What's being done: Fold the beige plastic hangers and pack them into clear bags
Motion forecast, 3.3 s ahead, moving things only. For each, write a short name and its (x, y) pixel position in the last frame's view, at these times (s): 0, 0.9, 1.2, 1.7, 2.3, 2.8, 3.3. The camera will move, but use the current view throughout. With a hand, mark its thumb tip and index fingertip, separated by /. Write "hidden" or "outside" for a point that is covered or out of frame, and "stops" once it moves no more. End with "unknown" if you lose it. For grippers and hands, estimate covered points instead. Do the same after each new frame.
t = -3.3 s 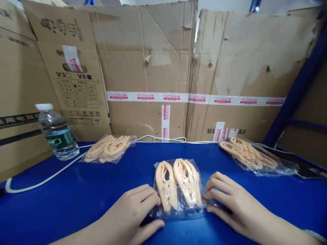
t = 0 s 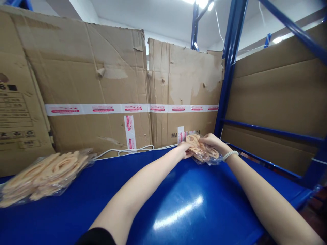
clear bag of folded beige hangers: (201, 148) (111, 200) (98, 205) (114, 200) (110, 204) (110, 204) (115, 203)
left hand: (193, 139)/(191, 140) outside/(113, 237) (82, 207)/(83, 191) (107, 188)/(107, 172) (102, 188)/(101, 175) (100, 191)/(100, 176) (101, 184)/(103, 177)

